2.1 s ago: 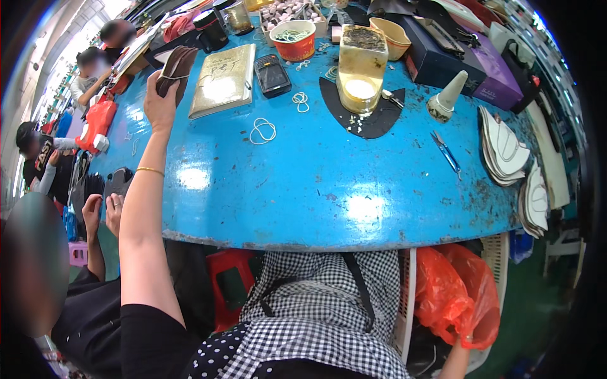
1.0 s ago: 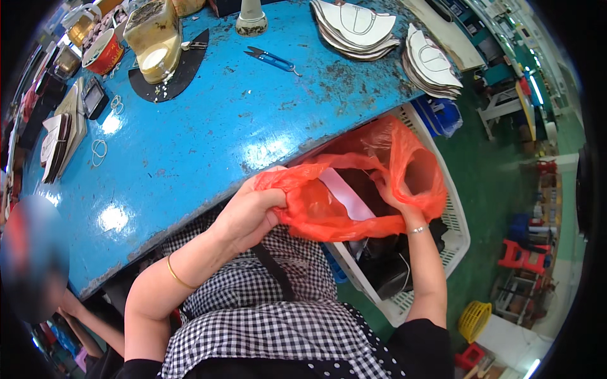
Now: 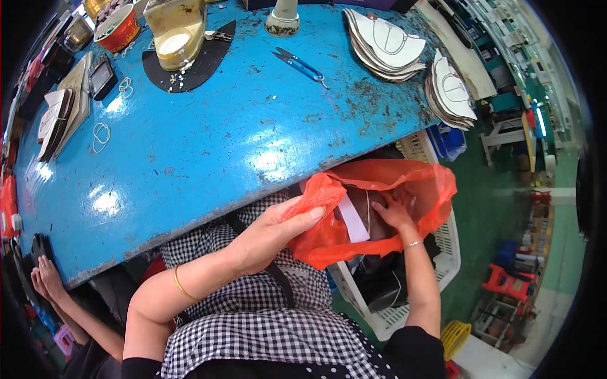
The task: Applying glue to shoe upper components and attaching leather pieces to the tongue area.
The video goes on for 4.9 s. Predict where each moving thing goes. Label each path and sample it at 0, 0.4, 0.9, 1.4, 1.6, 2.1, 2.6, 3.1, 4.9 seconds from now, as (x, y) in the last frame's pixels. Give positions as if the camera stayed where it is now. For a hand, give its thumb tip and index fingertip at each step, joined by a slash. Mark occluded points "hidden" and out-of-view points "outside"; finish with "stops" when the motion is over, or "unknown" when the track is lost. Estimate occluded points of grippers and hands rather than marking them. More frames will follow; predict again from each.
banded bundle of shoe uppers: (381, 213) (382, 213) (375, 216) (385, 206) (393, 205) (152, 186) (34, 134) (44, 130) (44, 130)
red plastic bag: (370, 208) (366, 216) (359, 222) (361, 222) (319, 235) (332, 244) (359, 207) (379, 199) (363, 234)
left hand: (320, 209)/(333, 200) (332, 225)/(342, 214) (330, 216)/(342, 202) (321, 208)/(325, 185) (304, 228)/(304, 193) (131, 191)/(154, 157) (38, 155)/(39, 149) (302, 262)/(364, 256) (314, 308)/(315, 305)
right hand: (372, 206)/(382, 191) (381, 208)/(393, 196) (384, 218)/(392, 202) (384, 227)/(398, 208) (412, 241)/(439, 211) (316, 272)/(311, 282) (381, 220)/(379, 214) (354, 189)/(350, 181) unknown

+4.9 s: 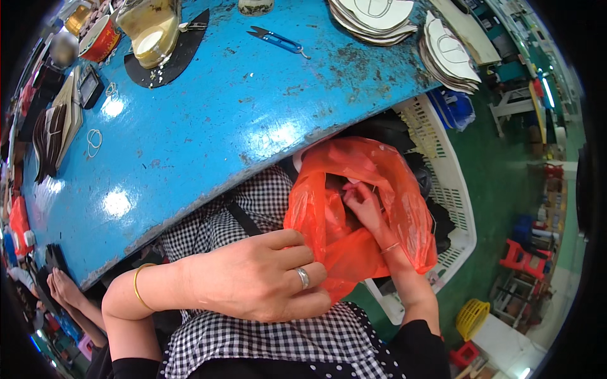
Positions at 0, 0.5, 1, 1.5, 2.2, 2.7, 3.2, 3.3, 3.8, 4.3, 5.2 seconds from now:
banded bundle of shoe uppers: hidden hidden hidden (389, 212) (28, 171) (47, 137) (41, 151) stops
red plastic bag: (358, 210) (362, 206) (361, 208) (309, 211) (339, 213) (339, 213) (339, 213) (343, 212) (358, 209) (345, 199) (365, 204)
left hand: (305, 296)/(303, 293) (306, 297)/(307, 293) (275, 278)/(278, 271) (259, 255)/(266, 205) (46, 165)/(67, 127) (40, 149)/(47, 149) (60, 135)/(78, 120) (113, 147)/(148, 105) (284, 260)/(328, 226) (314, 233)/(329, 225) (313, 225)/(314, 220)

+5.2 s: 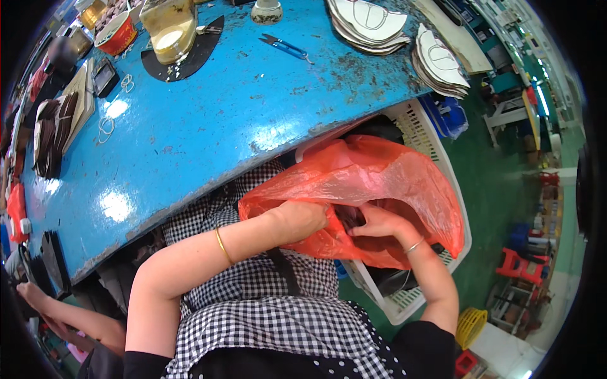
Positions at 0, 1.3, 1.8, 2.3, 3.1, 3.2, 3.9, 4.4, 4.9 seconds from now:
stack of white and brown shoe uppers: hidden hidden hidden (373, 228) (402, 216) (389, 220) (234, 200) (171, 182) (170, 194)
red plastic bag: (360, 197) (347, 192) (363, 194) (362, 193) (313, 183) stops
white rubber band: hidden hidden hidden hidden (377, 197) (352, 214) (234, 222) (168, 217) (113, 92)
left hand: (311, 220)/(312, 216) (297, 208)/(301, 208) (309, 216)/(316, 215) (334, 200)/(346, 182) (292, 273)/(319, 172) (287, 273)/(306, 157) (166, 237)/(192, 194) (120, 263)/(127, 184) (116, 246)/(115, 153)
right hand: (352, 235)/(346, 195) (317, 187)/(325, 167) (365, 169)/(364, 155) (402, 255)/(385, 224) (422, 227)/(411, 182) (413, 231)/(399, 182) (219, 217)/(198, 187) (145, 148)/(153, 134) (81, 76)/(85, 73)

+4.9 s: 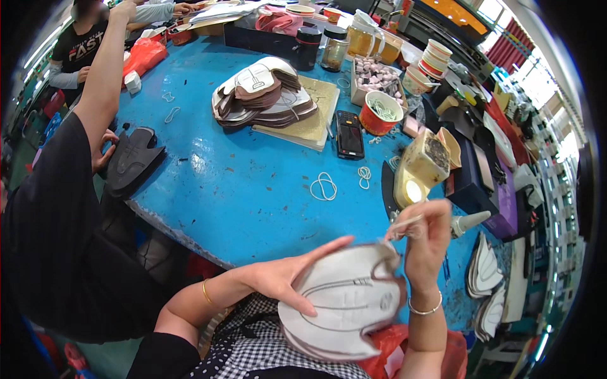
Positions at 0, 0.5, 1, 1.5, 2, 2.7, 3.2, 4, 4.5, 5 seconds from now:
stack of white and brown shoe uppers: (343, 301) (326, 261) (365, 267) (372, 274) (370, 265) stops
white rubber band: (403, 227) (349, 177) stops
metal clip glue applicator: (431, 210) (430, 210) (430, 211) (436, 202) (428, 188) (382, 273) (380, 280) (397, 265) (423, 246) (425, 196)
white shoe upper with brown edge: hidden (326, 257) (361, 268) (368, 278) (367, 273) stops
white shoe upper with brown edge: hidden hidden hidden hidden hidden hidden hidden (380, 266) (380, 266) (302, 190)
left hand: (313, 322)/(351, 248) (316, 280)/(315, 237) (350, 287)/(334, 241) (332, 317)/(332, 300) (343, 330)/(388, 306) (352, 313)/(365, 302) (353, 312)/(363, 299) (361, 322)/(372, 304) (363, 316)/(374, 304) (285, 241)/(295, 225)
right hand: (422, 208)/(424, 208) (426, 166)/(422, 161) (431, 217)/(436, 212) (439, 199)/(439, 194) (429, 188)/(431, 183) (383, 276)/(389, 266) (381, 284)/(390, 272) (394, 268)/(399, 259) (420, 246)/(426, 235) (426, 196)/(430, 193)

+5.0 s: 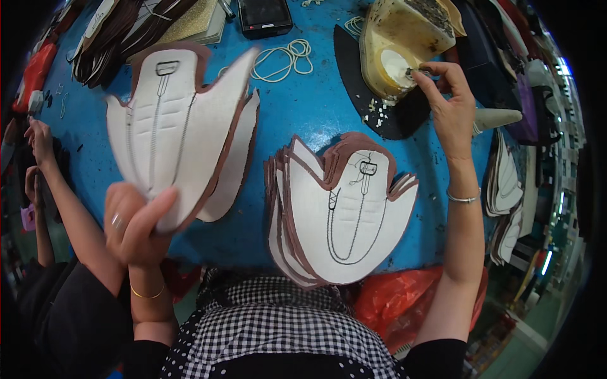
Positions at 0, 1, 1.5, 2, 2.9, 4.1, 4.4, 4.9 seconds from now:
metal clip glue applicator: (415, 73) (375, 230) (386, 214) (375, 199) (433, 83) (426, 202) (402, 208) (371, 182)
white shoe upper with brown edge: (171, 128) (187, 146) hidden hidden hidden hidden hidden hidden
white shoe upper with brown edge: hidden hidden hidden hidden hidden (328, 224) (188, 140) (195, 143)
left hand: (182, 212)/(167, 198) (331, 286)/(346, 269) (271, 260)/(281, 242) (332, 286)/(344, 269) (289, 269)/(303, 252) (306, 284)/(330, 270) (206, 217)/(203, 196) (332, 285)/(345, 269)
right hand: (417, 74)/(424, 68) (378, 232)/(386, 216) (385, 220)/(394, 202) (370, 209)/(376, 196) (432, 85)/(436, 79) (434, 204)/(439, 190) (408, 211)/(417, 195) (366, 193)/(375, 179)

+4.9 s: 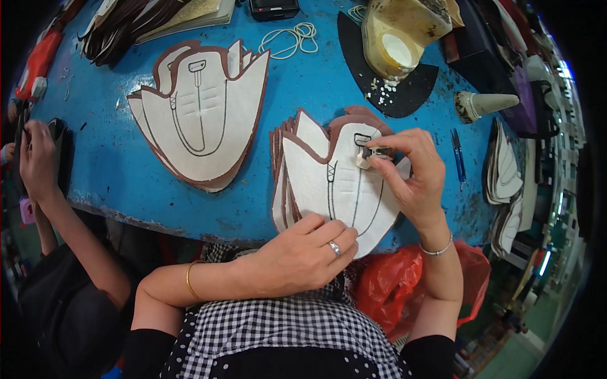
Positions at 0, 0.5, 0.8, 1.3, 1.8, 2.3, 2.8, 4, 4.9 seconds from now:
metal clip glue applicator: (374, 154) (434, 162) (372, 181) (370, 185) (414, 49) (431, 70) (368, 176) (371, 185) (413, 50)
white shoe upper with brown edge: (346, 188) (283, 189) (194, 109) (194, 109) (194, 109) (194, 109) hidden hidden hidden
white shoe upper with brown edge: hidden (346, 181) (346, 181) (346, 181) (346, 181) (309, 172) (193, 101) hidden hidden
white shoe upper with brown edge: hidden hidden hidden hidden hidden hidden hidden (346, 184) (261, 151)
left hand: (336, 262)/(350, 245) (278, 258)/(308, 250) (263, 223)/(277, 201) (310, 253)/(328, 234) (314, 254)/(333, 235) (286, 229)/(307, 201) (301, 245)/(322, 223) (304, 250)/(325, 227) (246, 216)/(281, 195)
right hand: (369, 166)/(378, 151) (441, 163)/(444, 152) (374, 185)/(383, 172) (368, 185)/(375, 172) (419, 51)/(424, 48) (432, 74)/(434, 68) (371, 176)/(377, 165) (372, 187)/(377, 173) (416, 51)/(423, 47)

